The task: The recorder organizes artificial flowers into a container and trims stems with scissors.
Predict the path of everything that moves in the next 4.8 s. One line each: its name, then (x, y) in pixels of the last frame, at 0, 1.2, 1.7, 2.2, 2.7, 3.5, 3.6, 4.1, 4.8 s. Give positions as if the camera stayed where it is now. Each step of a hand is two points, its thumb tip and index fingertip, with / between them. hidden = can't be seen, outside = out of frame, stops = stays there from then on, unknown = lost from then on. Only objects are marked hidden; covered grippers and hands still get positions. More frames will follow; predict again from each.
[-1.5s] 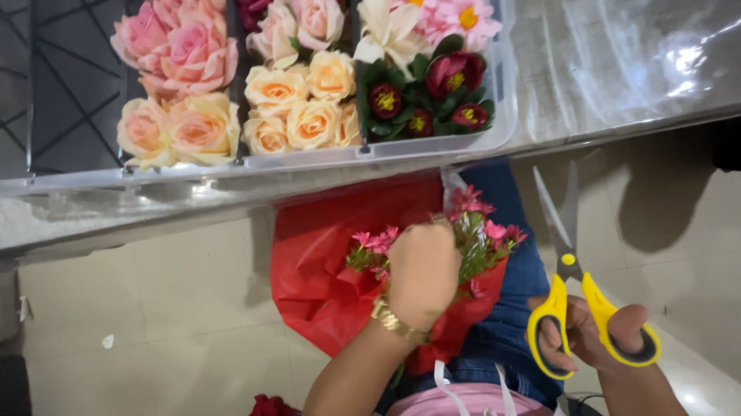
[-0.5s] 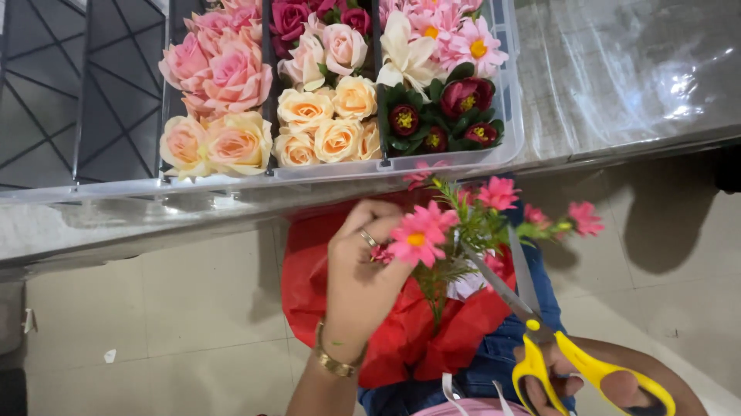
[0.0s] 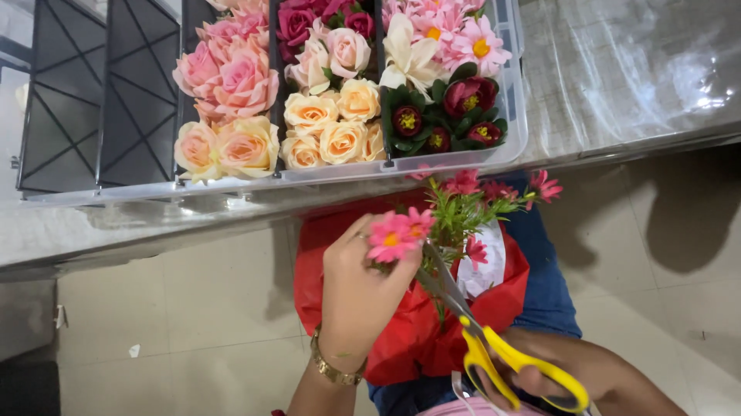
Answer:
yellow-handled scissors: (469, 325) (448, 292) (465, 284) (514, 340) (517, 327) (499, 287) (494, 294) (579, 288) (588, 280)
leafy artificial daisy bush stem: (454, 229) (441, 235) (439, 246) stops
pink daisy sprig: (397, 236) (372, 270) (346, 276) (385, 263) (373, 296) (395, 330) (395, 324) (393, 261) (392, 254)
left hand: (415, 245)/(405, 231) (398, 272)/(396, 276) (372, 283)/(369, 285) (393, 286)/(375, 260) (380, 299)/(382, 283) (403, 325)/(407, 312) (406, 324)/(406, 307) (405, 262)/(388, 241) (417, 291)/(389, 255)
right hand: (532, 367)/(486, 376) (496, 341)/(480, 347) (516, 323)/(485, 337) (557, 344)/(533, 374) (565, 382)/(520, 358) (440, 347)/(452, 310) (440, 345)/(451, 310) (502, 329)/(506, 303) (517, 324)/(517, 300)

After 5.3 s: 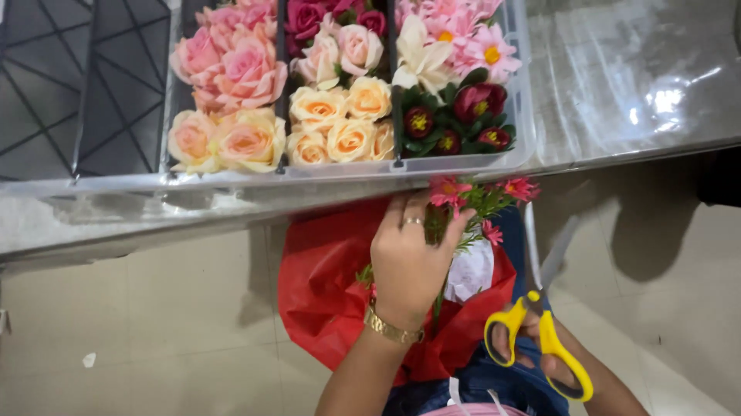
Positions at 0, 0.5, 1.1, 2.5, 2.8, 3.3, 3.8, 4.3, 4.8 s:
yellow-handled scissors: (535, 300) (526, 301) (574, 276) (711, 247) (629, 261) (501, 327) (448, 330) (446, 323) (438, 307)
leafy artificial daisy bush stem: (465, 225) (478, 219) hidden (478, 227) (470, 225) (427, 236) (417, 248) (412, 251) (398, 252)
pink daisy sprig: (448, 192) (447, 230) (505, 194) (500, 293) (484, 280) (361, 272) (359, 314) (373, 330) (329, 321)
left hand: (471, 215)/(428, 192) (480, 207)/(447, 195) (541, 171)/(507, 153) (533, 283)/(533, 229) (487, 278)/(504, 236) (374, 259)/(380, 259) (376, 293)/(377, 304) (398, 308)/(380, 329) (351, 291)/(345, 317)
right hand: (556, 356)/(507, 341) (547, 361)/(507, 336) (610, 330)/(543, 331) (569, 213)/(601, 204) (507, 293)/(529, 256) (526, 375)/(508, 345) (470, 380)/(471, 369) (477, 369)/(467, 364) (468, 359)/(470, 345)

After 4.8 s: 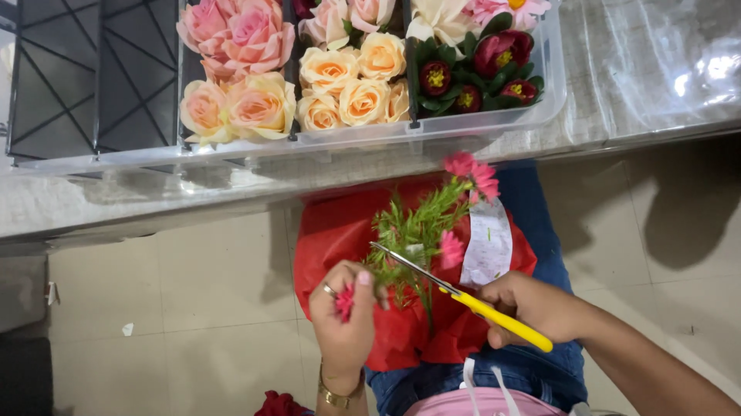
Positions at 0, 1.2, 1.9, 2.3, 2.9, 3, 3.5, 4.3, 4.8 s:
yellow-handled scissors: (455, 292) (478, 279) (565, 351) (531, 338) (458, 313) (451, 305) (434, 299) (546, 277) (597, 264)
leafy artificial daisy bush stem: (417, 235) (425, 228) (425, 228) (432, 210) (429, 228) (429, 228) (421, 230) (424, 223) (411, 212)
pink daisy sprig: (346, 302) (328, 277) (394, 258) hidden hidden hidden hidden hidden hidden
pink daisy sprig: (450, 248) (450, 248) (450, 248) (459, 224) (381, 293) (380, 295) (372, 294) hidden hidden
pink daisy sprig: hidden (516, 179) (516, 179) (516, 179) (516, 179) (516, 179) (516, 179) (516, 179) (498, 181)
left hand: (368, 273)/(363, 299) (350, 261)/(347, 284) (408, 242)/(393, 233) (450, 242)/(440, 220) (405, 282)/(394, 281) (401, 284)/(391, 282) (395, 280)/(385, 281) (419, 251)/(395, 220) (469, 208)/(471, 195)
right hand: (486, 346)/(488, 331) (506, 322)/(502, 316) (604, 401)/(578, 374) (596, 379)/(556, 379) (496, 349)/(482, 367) (486, 344)/(476, 361) (461, 342)/(456, 361) (611, 331)/(542, 348) (663, 319)/(574, 337)

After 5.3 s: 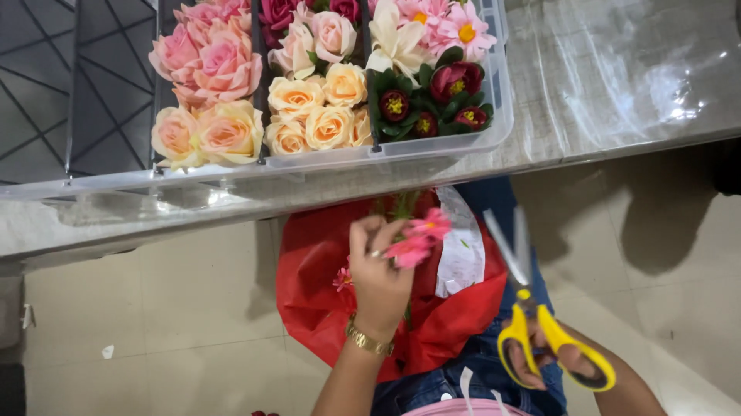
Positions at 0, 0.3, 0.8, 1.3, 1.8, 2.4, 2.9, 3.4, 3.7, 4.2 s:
yellow-handled scissors: (526, 299) (467, 328) (436, 301) (460, 293) (480, 286) (511, 279) (518, 282) (520, 292) (509, 296) (488, 312)
leafy artificial daisy bush stem: (402, 220) (388, 239) (385, 247) (384, 248) (387, 244) (391, 241) (391, 241) (381, 229) (355, 227) (366, 221)
pink daisy sprig: (418, 239) (363, 294) (371, 329) (358, 327) (361, 326) (356, 302) (382, 315) hidden hidden hidden
pink daisy sprig: hidden hidden hidden (430, 203) (430, 203) (430, 203) (430, 203) (435, 218) (439, 228) (445, 249)
left hand: (413, 246)/(405, 225) (384, 274)/(373, 266) (394, 307)/(383, 295) (389, 311)/(378, 299) (388, 326)/(381, 305) (371, 314)/(358, 302) (370, 347)/(354, 280) (447, 223)/(444, 201) (406, 213)/(401, 193) (412, 246)/(412, 235)
right hand: (591, 343)/(511, 337) (512, 369)/(488, 369) (470, 349)/(474, 340) (491, 340)/(479, 323) (513, 336)/(513, 323) (541, 324)/(522, 334) (553, 323)/(528, 335) (549, 334)/(525, 338) (541, 332)/(520, 330) (530, 351)/(505, 350)

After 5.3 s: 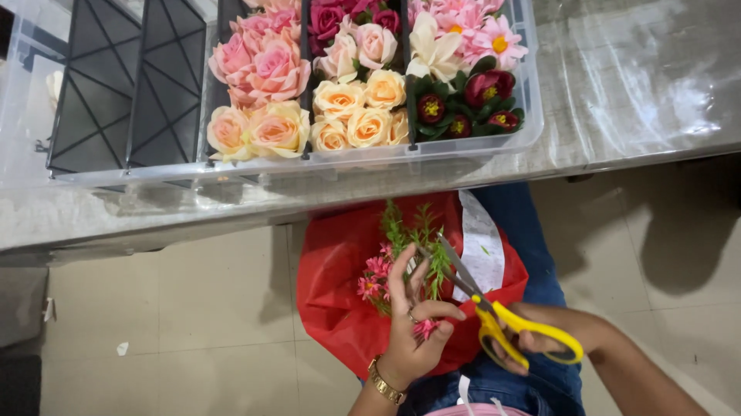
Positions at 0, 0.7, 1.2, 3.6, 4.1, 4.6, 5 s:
yellow-handled scissors: (480, 303) (497, 276) (536, 249) (652, 3) stops
leafy artificial daisy bush stem: (413, 243) (406, 235) (428, 246) outside outside stops
pink daisy sprig: (426, 329) (363, 308) (427, 302) hidden hidden hidden (432, 289)
left hand: (450, 320)/(461, 317) (391, 293)/(389, 285) (438, 302)/(430, 291) unknown
right hand: (526, 336)/(500, 345) (509, 332)/(513, 338) (479, 302)/(484, 259) outside outside outside (483, 317)/(436, 289)

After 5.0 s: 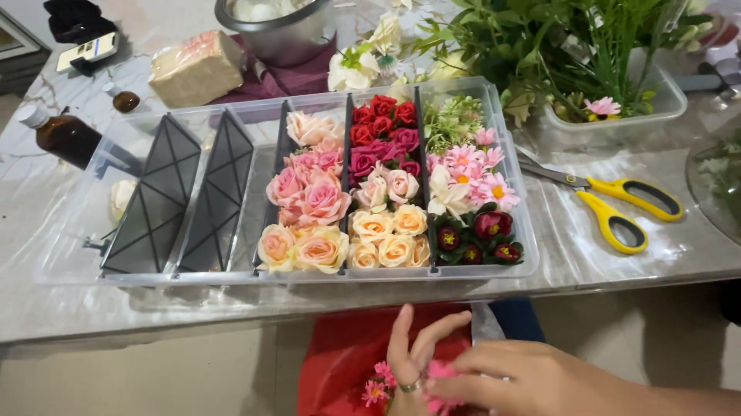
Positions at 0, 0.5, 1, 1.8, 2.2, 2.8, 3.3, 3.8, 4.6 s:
pink daisy sprig: (441, 385) (498, 360) (445, 374) (415, 391) (443, 374) (484, 353) (431, 379) (453, 383) (481, 376)
left hand: (463, 374)/(406, 310) (347, 380)/(334, 359) outside/(389, 412) (404, 409)/(401, 400) (400, 402)/(398, 414) (384, 396)/(390, 388) (404, 387)/(394, 370) (459, 408)/(438, 392) (440, 409)/(436, 407)
right hand: (489, 413)/(445, 385) (507, 377)/(488, 349) (444, 383)/(438, 362) (409, 408)/(404, 376) (438, 382)/(425, 376) (480, 366)/(472, 357) (426, 399)/(420, 376) (473, 382)/(444, 374) (463, 370)/(469, 369)

